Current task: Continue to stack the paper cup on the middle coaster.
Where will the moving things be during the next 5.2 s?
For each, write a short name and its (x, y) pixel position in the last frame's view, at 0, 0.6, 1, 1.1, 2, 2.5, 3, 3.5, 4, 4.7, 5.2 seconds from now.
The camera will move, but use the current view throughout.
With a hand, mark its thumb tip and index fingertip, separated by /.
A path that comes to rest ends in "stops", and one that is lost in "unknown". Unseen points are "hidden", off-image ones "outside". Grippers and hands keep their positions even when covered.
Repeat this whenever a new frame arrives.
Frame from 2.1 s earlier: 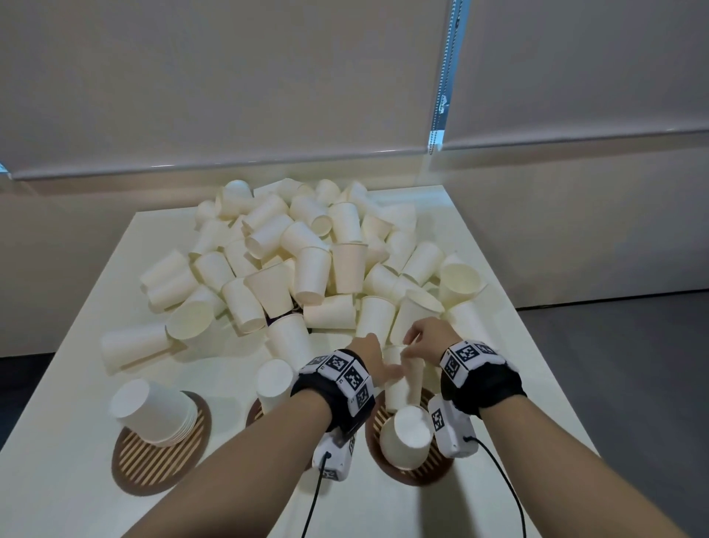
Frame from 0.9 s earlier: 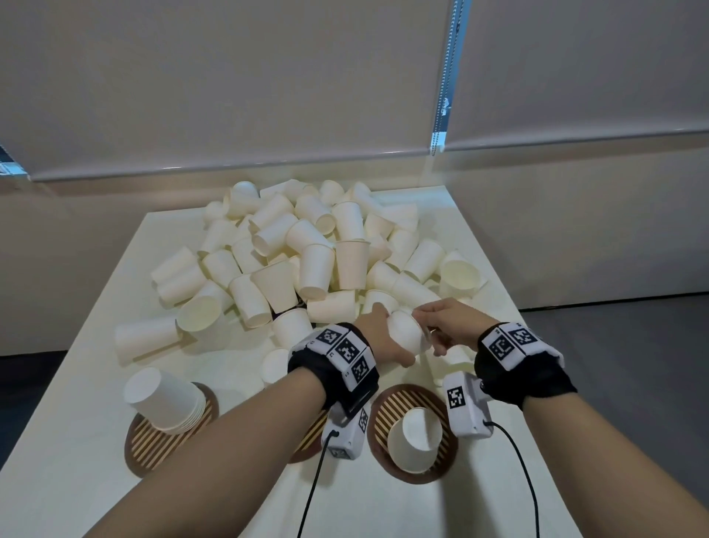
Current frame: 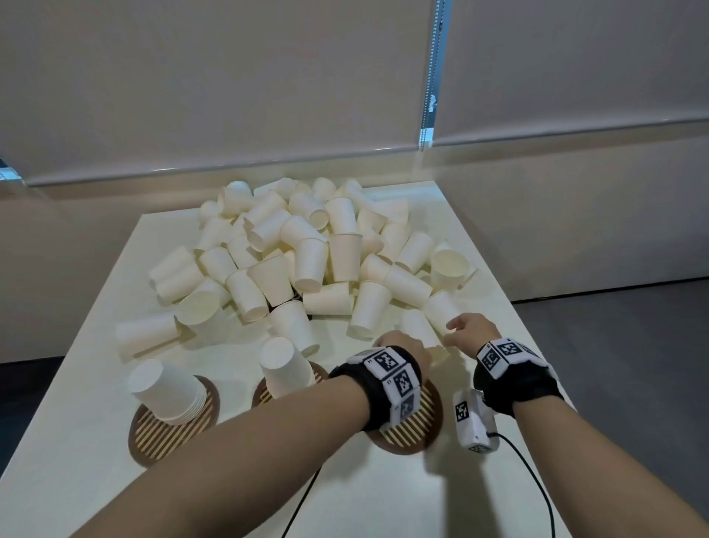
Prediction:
white paper cup: (419, 329) (415, 325) (407, 279) (400, 277) (373, 268) (356, 292) (395, 350) (390, 364) stops
white paper cup: (442, 311) (442, 311) (442, 311) (442, 311) (423, 278) (368, 319) hidden hidden hidden hidden hidden
white paper cup: (448, 267) (448, 267) (448, 267) (448, 267) (448, 267) (448, 267) (448, 267) (442, 260) (446, 260) (393, 259) (370, 254)
left hand: (409, 374)/(405, 366) (386, 364)/(384, 322) (416, 265)/(384, 264) (417, 262)/(379, 262) (383, 244)/(343, 248) (383, 289)/(338, 263) (408, 357)/(397, 312) (395, 287)/(388, 293) (384, 297)/(384, 300) (410, 276)/(380, 257) (385, 270)/(354, 255)
right hand: (446, 341)/(449, 328) (409, 345)/(436, 339) (407, 307)/(410, 275) (402, 311)/(400, 279) (452, 267)/(449, 279) (420, 312)/(414, 330) (415, 367)/(419, 370) (442, 278)/(443, 261) (447, 288)/(443, 274) (416, 246)/(409, 244) (437, 265)/(445, 249)

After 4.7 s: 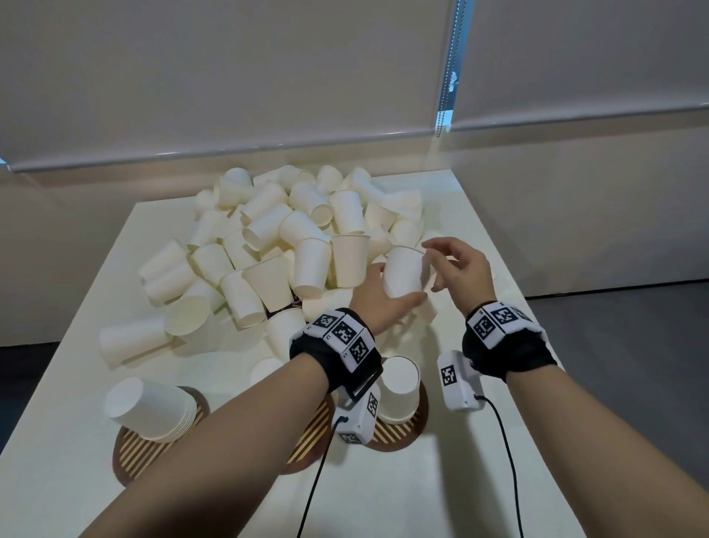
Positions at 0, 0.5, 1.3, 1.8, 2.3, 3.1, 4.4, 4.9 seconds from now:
white paper cup: (404, 272) (377, 262) (388, 270) (410, 305) (405, 306) (400, 394) (389, 378) (389, 378)
white paper cup: hidden (457, 258) (482, 274) (444, 272) (438, 303) hidden hidden hidden
left hand: (423, 290)/(389, 265) (394, 281)/(359, 260) (400, 292)/(371, 263) (413, 330)/(405, 284) (413, 289)/(384, 278) (401, 382)/(417, 358) (335, 237)/(327, 259) (335, 242)/(314, 253)
right hand: (431, 254)/(423, 252) (452, 270)/(462, 252) (468, 267)/(488, 271) (446, 269)/(444, 252) (428, 271)/(410, 293) (497, 336)/(507, 316) (418, 260)/(425, 255) (429, 319)/(436, 290)

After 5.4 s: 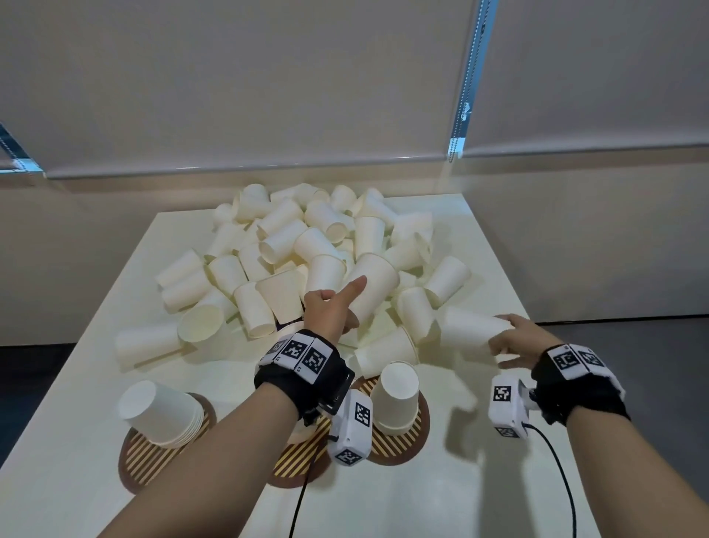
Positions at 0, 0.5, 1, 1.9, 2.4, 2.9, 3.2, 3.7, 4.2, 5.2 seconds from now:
pinkish paper cup: (371, 286) (365, 277) (388, 288) (384, 270) (387, 289) (387, 289) (387, 289) (387, 289) (422, 271) (502, 316)
white paper cup: (471, 331) (488, 296) (449, 309) (450, 312) (435, 315) (392, 389) (398, 394) (399, 396) (399, 396) hidden
white paper cup: (385, 352) (385, 352) (385, 352) (385, 352) (385, 352) (385, 352) (385, 352) (395, 336) (389, 322) (418, 347)
left hand: (359, 276)/(337, 297) (366, 269)/(350, 281) (385, 285)/(364, 260) (380, 243)/(356, 264) (376, 280)/(422, 308) (362, 334)/(370, 324) (385, 355)/(373, 327) (398, 368)/(374, 336) (393, 348)/(369, 318) (433, 375)/(433, 329)
right hand: (495, 352)/(487, 324) (494, 327)/(500, 302) (469, 337)/(455, 304) (471, 353)/(458, 315) (443, 336)/(440, 288) (396, 409)/(384, 356) (398, 416)/(382, 355) (403, 293)/(411, 273) (453, 261)/(443, 273) (494, 331)/(501, 321)

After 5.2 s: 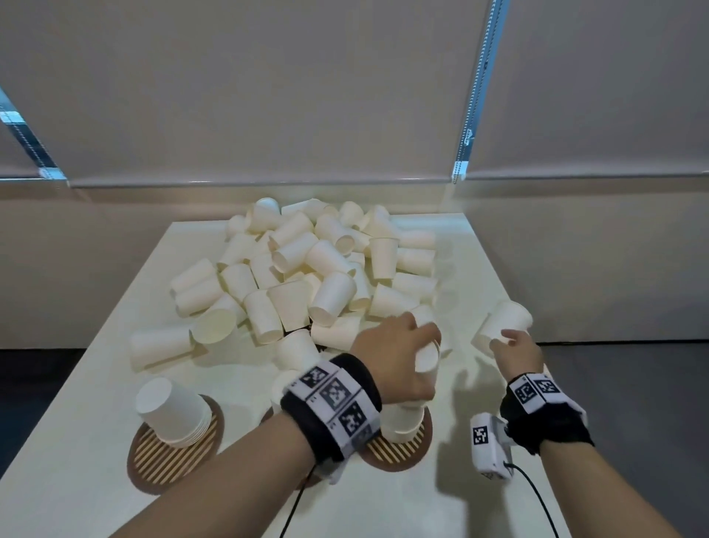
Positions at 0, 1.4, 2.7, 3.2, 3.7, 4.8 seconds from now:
white paper cup: (423, 353) (400, 410) hidden hidden hidden hidden
white paper cup: hidden (360, 294) (403, 398) stops
white paper cup: (393, 303) (393, 303) (393, 303) (393, 303) (395, 288) (407, 304)
left hand: (437, 379)/(438, 336) (379, 283)/(343, 286) (397, 343)/(392, 333) (376, 331)/(374, 324) (387, 338)/(388, 330) (341, 309)/(331, 305)
right hand: (495, 342)/(501, 333) (423, 326)/(419, 313) (409, 311)/(403, 314) (422, 311)/(425, 300) (413, 308)/(408, 303) (447, 294)/(437, 273)

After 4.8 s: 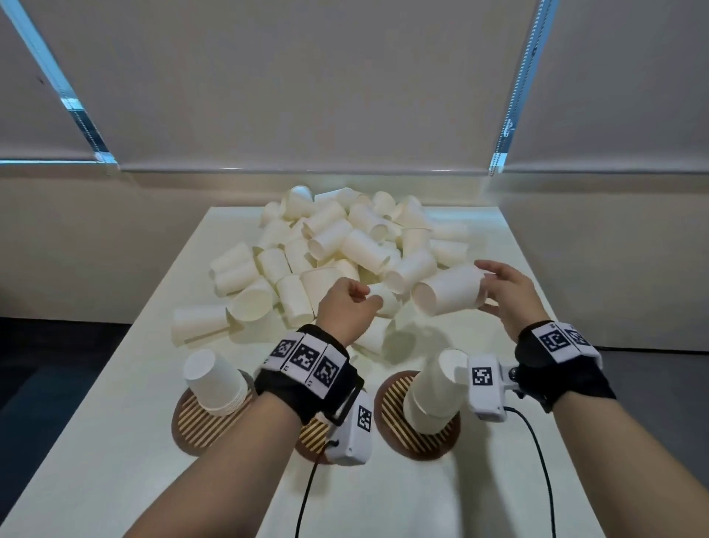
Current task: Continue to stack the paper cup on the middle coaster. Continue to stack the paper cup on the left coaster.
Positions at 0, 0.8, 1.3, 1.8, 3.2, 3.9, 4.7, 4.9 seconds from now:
white paper cup: (449, 289) (490, 390) (501, 314) (410, 330) hidden hidden hidden hidden
white paper cup: hidden (450, 379) (438, 302) (376, 312) (341, 391) stops
white paper cup: (329, 329) (329, 329) (329, 329) hidden (319, 347) (306, 321) (339, 328) (350, 331)
white paper cup: (410, 271) (410, 271) (410, 271) (410, 271) (410, 271) (325, 270) (317, 346) (350, 364)
left hand: (379, 293)/(369, 289) (446, 400)/(437, 357) (446, 319)/(421, 292) (379, 283)/(362, 279) (307, 331)/(289, 333) (323, 326)/(298, 288) (347, 361)/(359, 251) (345, 352)/(338, 281)
right hand: (485, 285)/(474, 263) (496, 367)/(541, 366) (527, 305)/(537, 300) (419, 267)/(405, 285) (366, 326)/(372, 318) (381, 261)/(377, 255) (329, 321)/(326, 282) (372, 300)/(359, 291)

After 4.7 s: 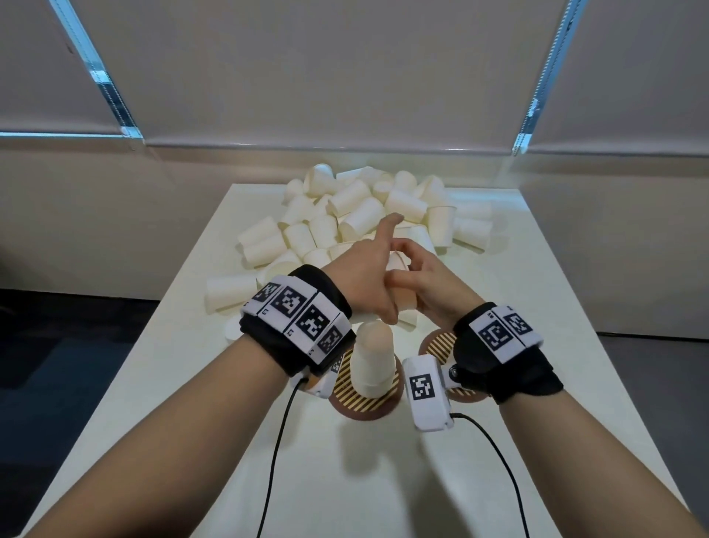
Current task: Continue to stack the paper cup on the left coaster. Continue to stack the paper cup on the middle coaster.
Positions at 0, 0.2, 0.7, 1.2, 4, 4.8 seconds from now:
white paper cup: (379, 292) (392, 294) (373, 350) (358, 341) hidden hidden
white paper cup: (400, 283) (418, 303) hidden hidden hidden hidden
white paper cup: (230, 292) (230, 292) (230, 292) (230, 292) (230, 292) (218, 247)
left hand: (390, 320)/(401, 218) (389, 311)/(380, 247) (369, 356)/(384, 325) (398, 294)/(380, 286) (259, 333)/(263, 312) (181, 227)/(199, 234)
right hand: (375, 282)/(370, 247) (411, 267)/(397, 259) (403, 317)/(408, 307) (389, 307)/(402, 300) unknown

